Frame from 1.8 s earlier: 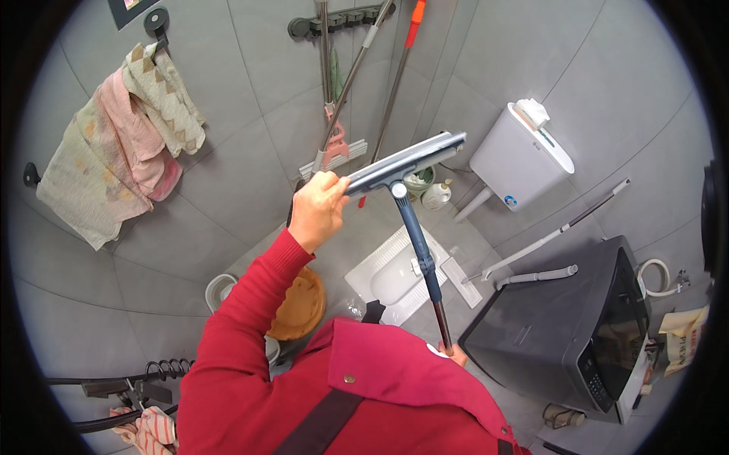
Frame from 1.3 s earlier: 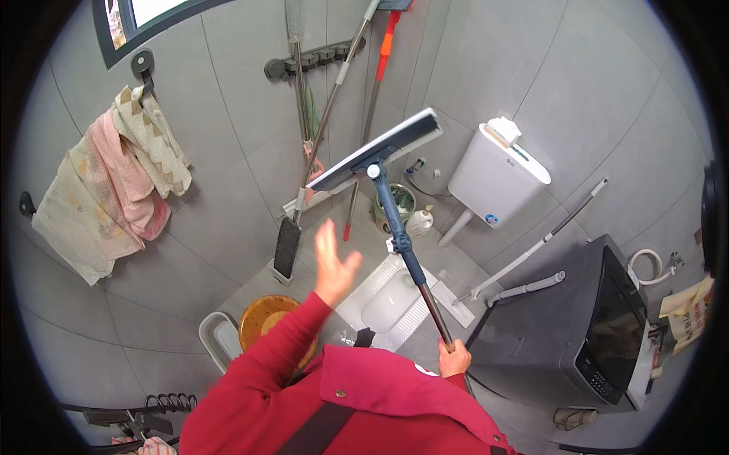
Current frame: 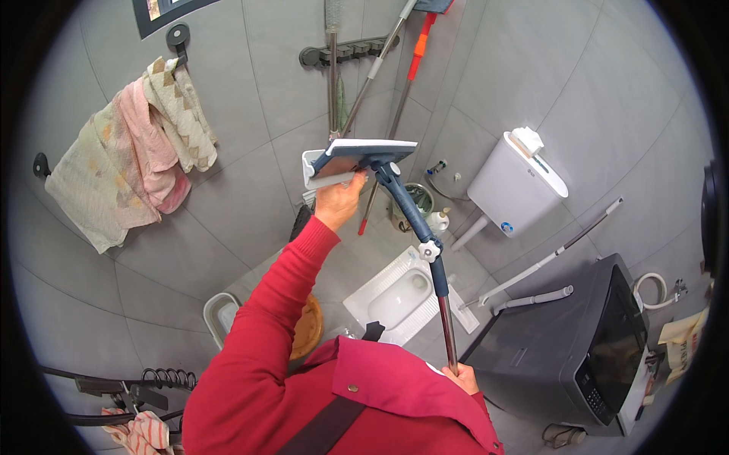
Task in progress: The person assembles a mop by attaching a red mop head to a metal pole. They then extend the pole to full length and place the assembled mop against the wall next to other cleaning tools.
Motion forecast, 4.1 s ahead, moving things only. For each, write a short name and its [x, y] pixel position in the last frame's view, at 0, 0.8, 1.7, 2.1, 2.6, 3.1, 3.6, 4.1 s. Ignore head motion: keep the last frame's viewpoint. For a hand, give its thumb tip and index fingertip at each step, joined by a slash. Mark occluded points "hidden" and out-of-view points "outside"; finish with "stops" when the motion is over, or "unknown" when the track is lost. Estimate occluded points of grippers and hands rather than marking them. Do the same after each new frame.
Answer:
blue squeegee with metal pole: [425, 237] [451, 271] [451, 249] [419, 246] [416, 259] [416, 263] [411, 258] [419, 236]
left hand: [363, 174]/[361, 163] [402, 225]/[398, 190] [418, 242]/[406, 199] [389, 171]/[382, 148] [383, 178]/[379, 172] [381, 189]/[377, 170] [386, 199]/[381, 186] [384, 179]/[413, 184]
right hand: [442, 369]/[446, 379] [435, 362]/[441, 371] [429, 340]/[431, 352] [429, 341]/[435, 352] [432, 349]/[441, 359] [426, 350]/[430, 357] [424, 347]/[429, 358] [413, 354]/[418, 359]

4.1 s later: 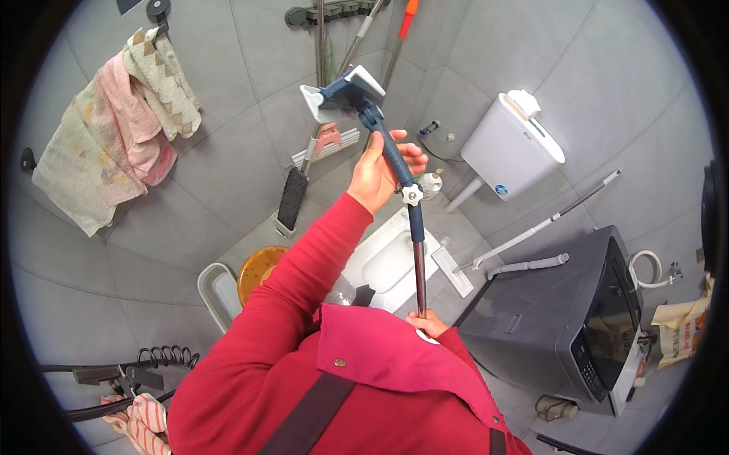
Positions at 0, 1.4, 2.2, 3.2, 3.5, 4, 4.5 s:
blue squeegee with metal pole: [410, 191] [411, 223] [425, 242] [571, 114] [600, 105] [567, 69] [496, 99]
left hand: [372, 131]/[404, 136] [428, 184]/[432, 178] [450, 220]/[452, 209] [593, 88]/[577, 78] [606, 146]/[598, 143] [572, 14]/[571, 21] [504, 152]/[504, 160]
right hand: [406, 317]/[411, 322] [401, 267]/[409, 271] [411, 299]/[418, 298] [466, 303]/[465, 316] [516, 242]/[526, 249] [507, 227]/[509, 229] [436, 306]/[437, 309]

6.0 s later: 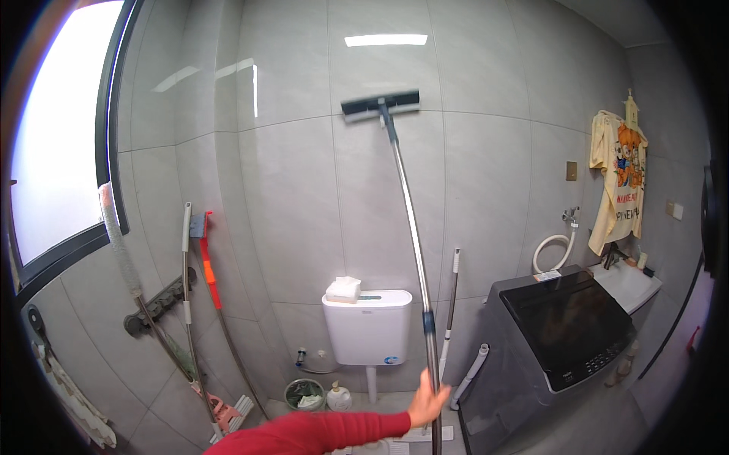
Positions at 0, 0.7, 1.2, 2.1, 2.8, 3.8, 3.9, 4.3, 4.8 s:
blue squeegee with metal pole: [415, 239] [467, 261] [472, 328] [455, 353] [359, 329] [389, 388] [387, 393] [389, 396] [370, 395]
left hand: [448, 388]/[432, 367] [488, 363]/[473, 343] [497, 396]/[495, 396] [487, 427]/[485, 428] [384, 372]/[400, 363] [406, 430]/[405, 428] [405, 432]/[404, 431] [406, 433]/[406, 434] [388, 420]/[387, 421]

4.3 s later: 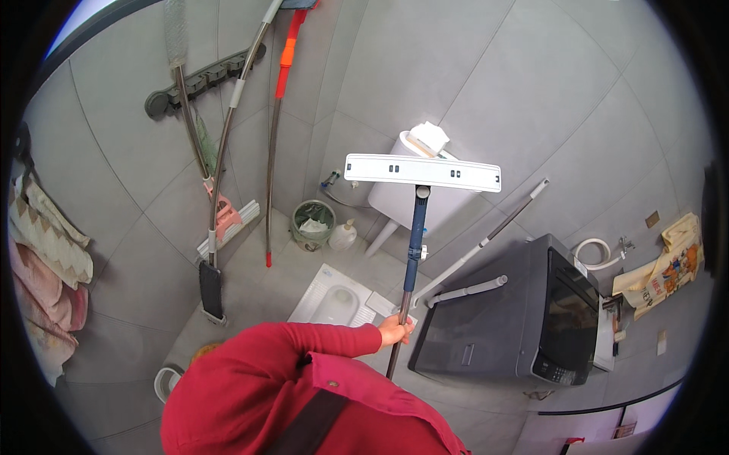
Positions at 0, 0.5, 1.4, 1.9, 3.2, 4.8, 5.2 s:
blue squeegee with metal pole: [411, 271] [396, 260] [361, 256] [292, 175] [170, 127] hidden [225, 37]
left hand: [414, 325]/[411, 324] [407, 302]/[404, 302] [380, 279]/[378, 282] [315, 187]/[321, 183] [166, 62]/[170, 49] unknown
right hand: [376, 381]/[380, 385] [378, 385]/[383, 389] [381, 387]/[390, 393] [367, 353]/[374, 342] [382, 373]/[381, 374] [310, 185]/[309, 185] [248, 99]/[250, 96]

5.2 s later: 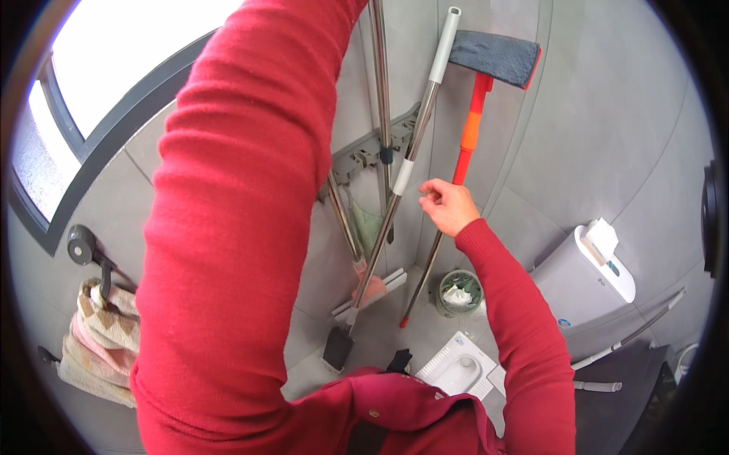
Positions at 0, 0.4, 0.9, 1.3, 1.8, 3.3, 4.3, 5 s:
blue squeegee with metal pole: [383, 102] [392, 110] [372, 116] [383, 116] [388, 107] [384, 69] [395, 161] [395, 161]
left hand: outside outside outside outside outside [396, 78]/[378, 67] [387, 342]/[384, 332] [439, 388]/[441, 377]
right hand: [425, 200]/[425, 192] [398, 164]/[404, 146] [394, 162]/[400, 142] [394, 165]/[399, 146] [391, 153]/[398, 140] [443, 224]/[445, 202] unknown

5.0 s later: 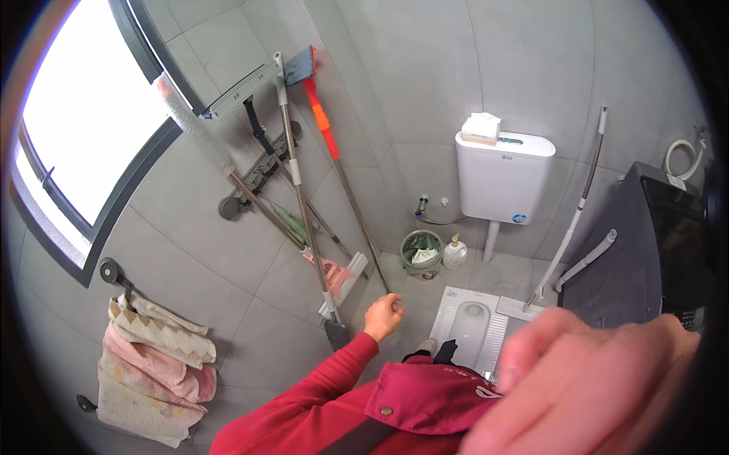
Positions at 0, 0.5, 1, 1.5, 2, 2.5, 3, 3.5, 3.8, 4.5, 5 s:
white flat mop with gray handle: [576, 216] [576, 216] [576, 216] [576, 216] [576, 216] [576, 216] [576, 216] [576, 216] [567, 215] [573, 275] [599, 314]
left hand: [402, 309]/[399, 300] [420, 279]/[420, 270] [417, 264]/[417, 258] [433, 257]/[435, 252] [452, 278]/[452, 274] [454, 320]/[449, 317] [457, 400]/[449, 396] [417, 404]/[410, 400] [424, 410]/[415, 408] [440, 376]/[435, 370] [415, 392]/[413, 386]
right hand: outside [448, 325]/[463, 301] [633, 257]/[612, 245] [490, 353]/[490, 350] [548, 326]/[553, 319] [606, 194]/[622, 188] [590, 175]/[598, 174] [580, 188]/[592, 178] [570, 185]/[575, 174] [570, 261]/[572, 272] [636, 259]/[627, 277]

